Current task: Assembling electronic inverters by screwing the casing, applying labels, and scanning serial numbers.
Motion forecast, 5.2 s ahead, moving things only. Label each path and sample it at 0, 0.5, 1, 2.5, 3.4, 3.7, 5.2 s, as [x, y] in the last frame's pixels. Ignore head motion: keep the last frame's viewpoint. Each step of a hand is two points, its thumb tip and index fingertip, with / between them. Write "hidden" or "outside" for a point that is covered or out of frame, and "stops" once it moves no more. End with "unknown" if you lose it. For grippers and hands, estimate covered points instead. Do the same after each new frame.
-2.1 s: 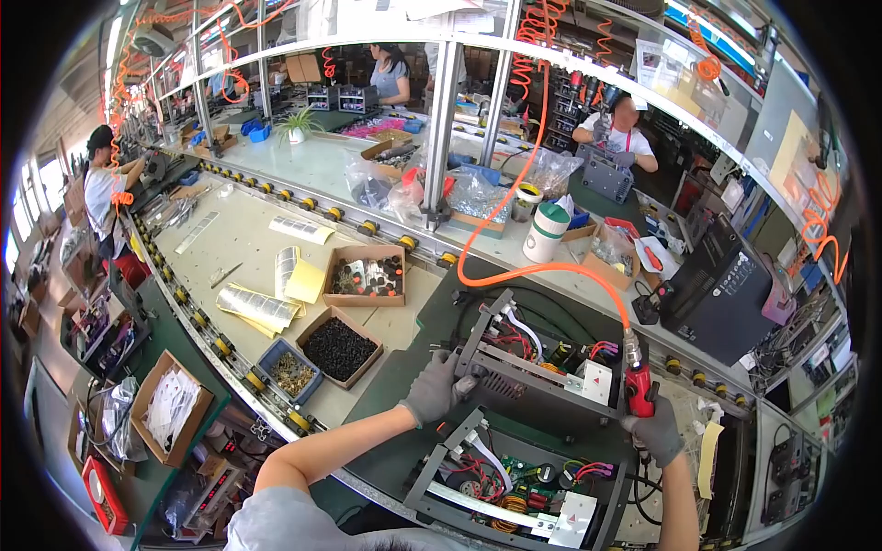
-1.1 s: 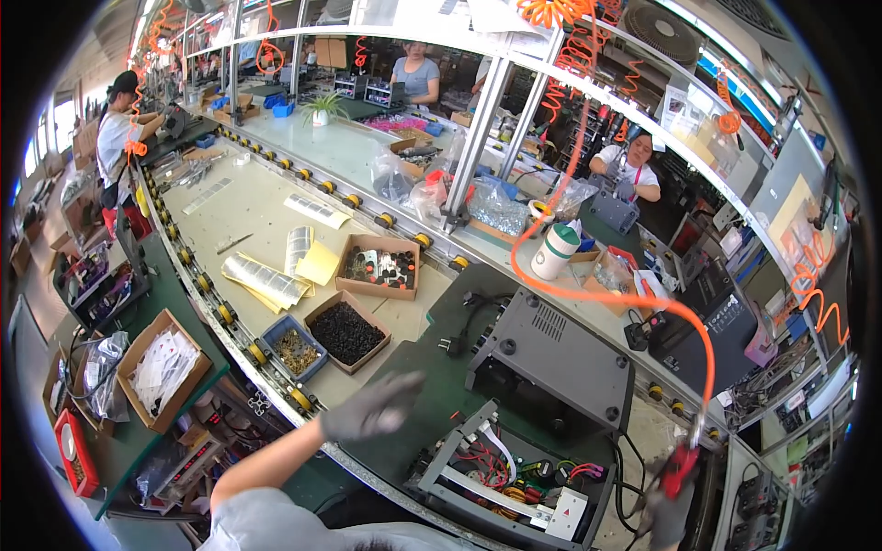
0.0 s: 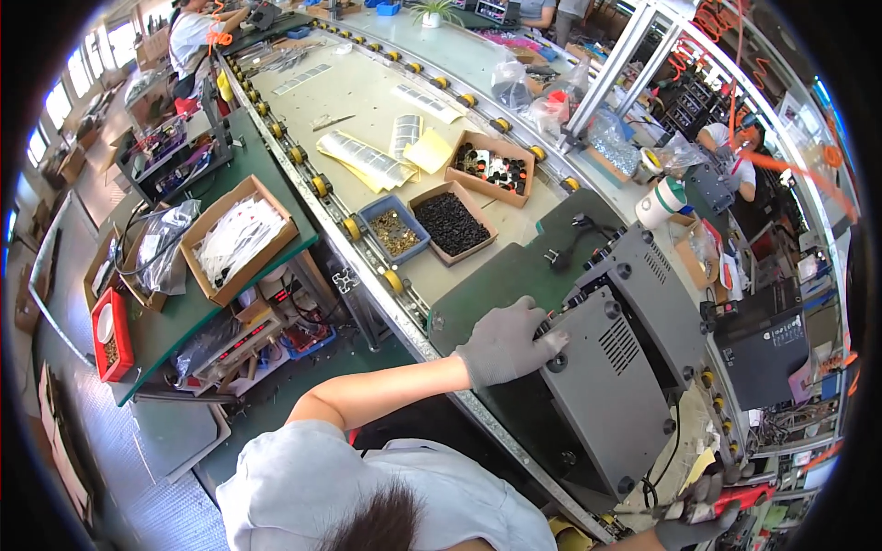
red pneumatic screwdriver: [724, 504] [667, 451] [667, 456] [783, 448] [785, 396] [780, 364] [775, 317]
left hand: [563, 337]/[540, 327] [456, 239]/[448, 226] [456, 211]/[457, 206] [713, 357]/[707, 370] [705, 334]/[692, 350] [682, 304]/[680, 314] [700, 302]/[698, 309]
right hand: [733, 505]/[750, 463] [685, 444]/[673, 424] [690, 450]/[683, 421] [799, 446]/[802, 430] [789, 377]/[799, 362] [776, 346]/[783, 338] [759, 302]/[762, 297]

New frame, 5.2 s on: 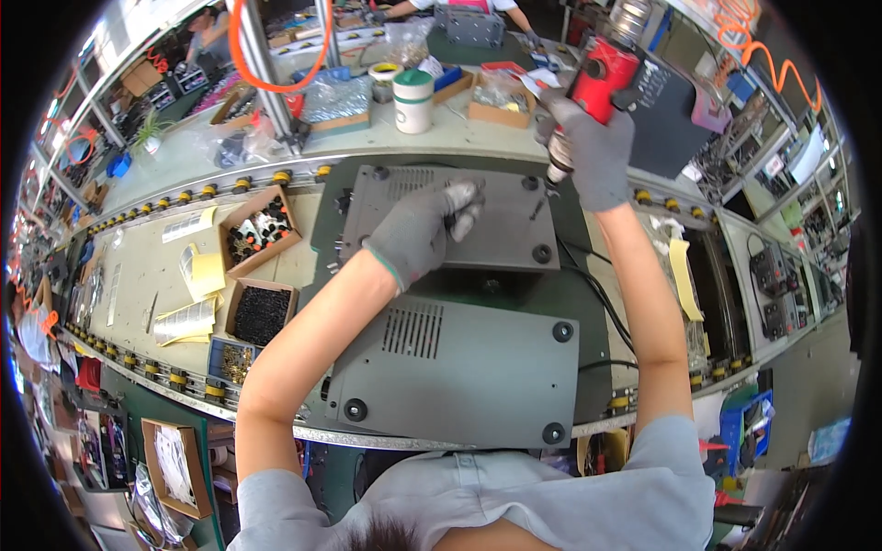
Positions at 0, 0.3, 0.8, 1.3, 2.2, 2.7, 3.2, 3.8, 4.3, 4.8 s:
red pneumatic screwdriver: [593, 99] [606, 55] [456, 38] [392, 50] [388, 72] [372, 71] [362, 71] [345, 197] [431, 253] [405, 339]
left hand: [474, 181]/[484, 184] [403, 205]/[427, 235] [342, 220]/[368, 244] [333, 217]/[360, 237] [320, 278]/[331, 262] [319, 271]/[336, 261] [308, 276]/[328, 265] [309, 328]/[342, 342] [315, 359]/[348, 371] [314, 358]/[344, 370]
right hand: [551, 105]/[554, 95] [592, 29]/outside [413, 10]/[364, 15] [365, 36]/[335, 21] [348, 88]/[356, 68] [337, 87]/[341, 77] [329, 104]/[334, 89] [260, 216]/[280, 78] [353, 277]/[318, 67] [315, 379]/[279, 82]

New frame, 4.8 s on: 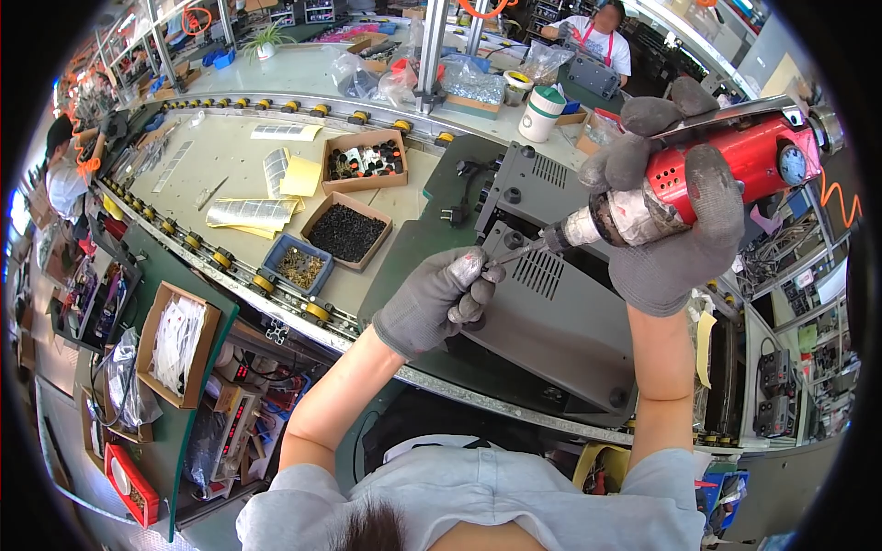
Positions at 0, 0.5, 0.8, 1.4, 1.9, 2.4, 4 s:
red pneumatic screwdriver: [696, 185] [687, 199] [641, 186] [604, 162] [603, 162] [727, 266] [745, 334]
left hand: [474, 252]/[488, 275] [462, 247]/[486, 263] [386, 252]/[413, 251] [390, 289]/[407, 288] [410, 330]/[425, 324] [472, 339]/[495, 355] [561, 273]/[574, 281]
right hand: [705, 165]/[661, 76] [687, 188]/[651, 102] [586, 189]/[583, 138] [533, 175]/[538, 143] [529, 176]/[536, 143] [773, 264]/[736, 170] [729, 326]/[736, 288]

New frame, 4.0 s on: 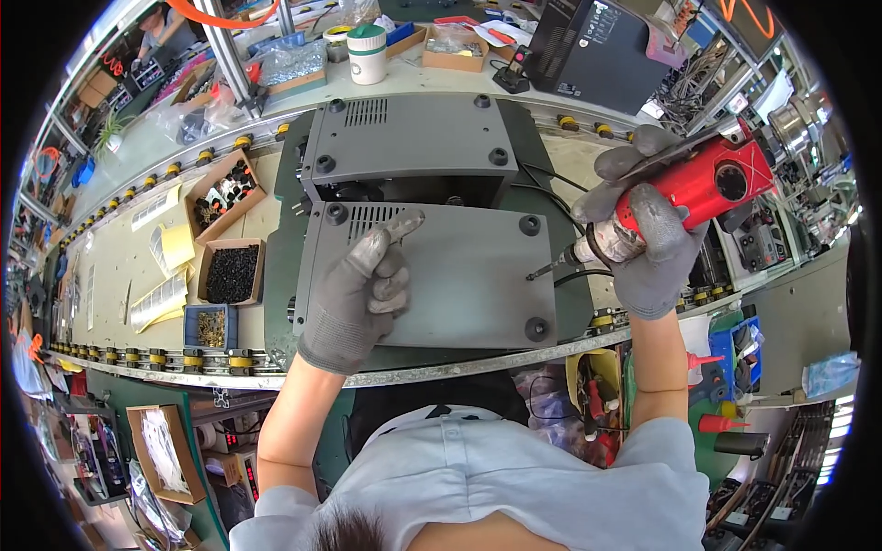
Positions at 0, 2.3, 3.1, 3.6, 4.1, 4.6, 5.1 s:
red pneumatic screwdriver: [675, 196] hidden outside stops
yellow label backing strip: [176, 245] [176, 245] [179, 242] [275, 184] [386, 118] [486, 127] [430, 229]
left hand: [377, 230]/[416, 223] [174, 294]/[193, 279] [180, 250]/[154, 251] [235, 218]/[229, 171] [359, 93]/[367, 42] [465, 165]/[467, 150] [458, 182]/[455, 144]

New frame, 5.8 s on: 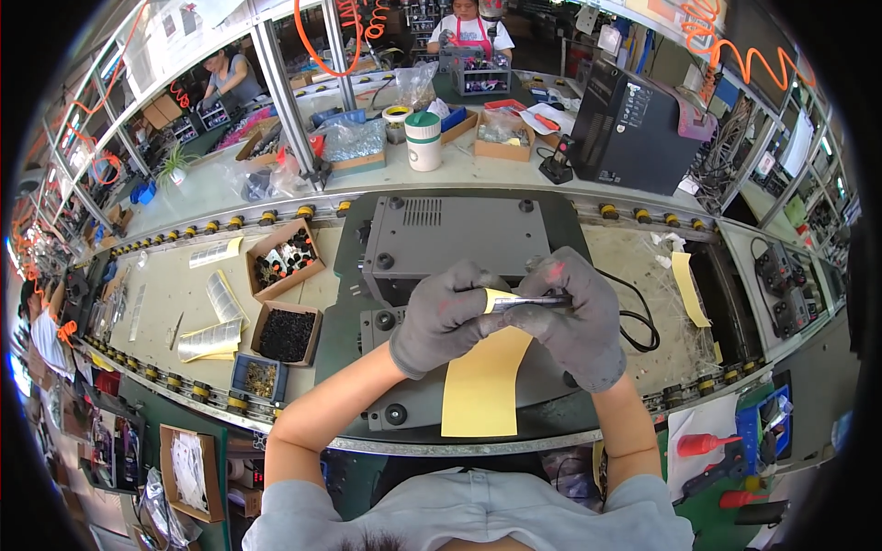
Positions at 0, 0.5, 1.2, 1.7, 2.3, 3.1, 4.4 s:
yellow label backing strip: [487, 365] [517, 375] [536, 232] [512, 225] [517, 221] [549, 214] [680, 291]
silver printed label: [524, 300] [497, 286] [484, 166] [438, 219] [448, 217] [469, 223] [450, 226]
strip of silver labels: [209, 340] [209, 340] [209, 340] [209, 340] [209, 340] [209, 340] [208, 303]
left hand: [509, 329]/[511, 303] [510, 315]/[514, 294] [417, 203]/[422, 200] [396, 224]/[399, 205] [401, 226]/[401, 205] [481, 278]/[461, 229] [198, 298]/[200, 300]
right hand: [509, 320]/[532, 298] [515, 289]/[532, 277] [520, 166]/[512, 174] [459, 215]/[470, 217] [468, 215]/[477, 219] [545, 191]/[552, 189] [598, 175]/[595, 157]

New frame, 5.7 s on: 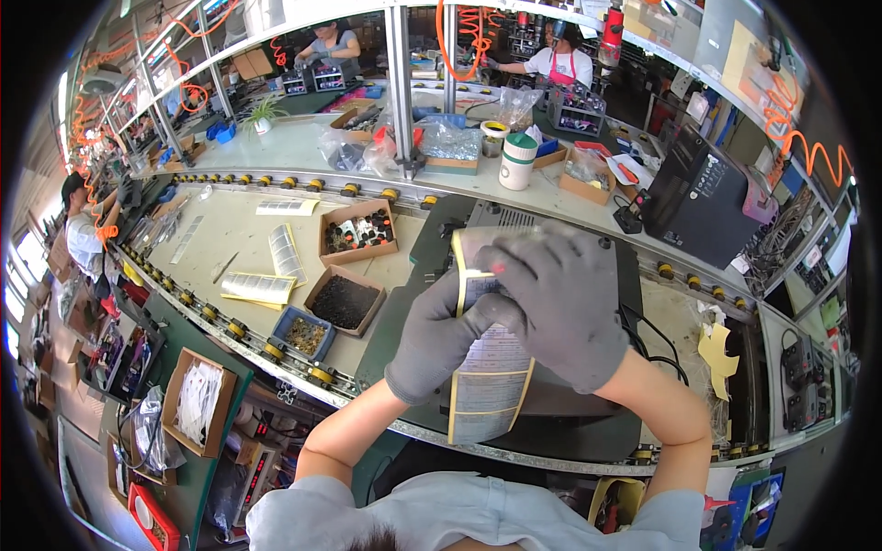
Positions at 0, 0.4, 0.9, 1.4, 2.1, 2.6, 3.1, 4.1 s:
strip of silver labels: [491, 344] [478, 363] [474, 364] [474, 366] [337, 280] [337, 296] stops
silver printed label: hidden hidden [493, 294] [484, 283] [521, 284] [514, 331] [547, 320] [548, 348]
left hand: [499, 305]/[502, 285] [496, 331]/[504, 307] [487, 331]/[497, 309] [479, 324]/[490, 301] [378, 245]/[397, 252] [513, 326]/[511, 286] [470, 318]/[464, 282] [469, 334]/[474, 298]
right hand: [497, 300]/[492, 256] [498, 308]/[502, 289] [499, 278]/[494, 273] [503, 293]/[504, 278] [538, 269]/[534, 263] [560, 342]/[563, 278] [557, 316]/[552, 323] [554, 344]/[560, 349]

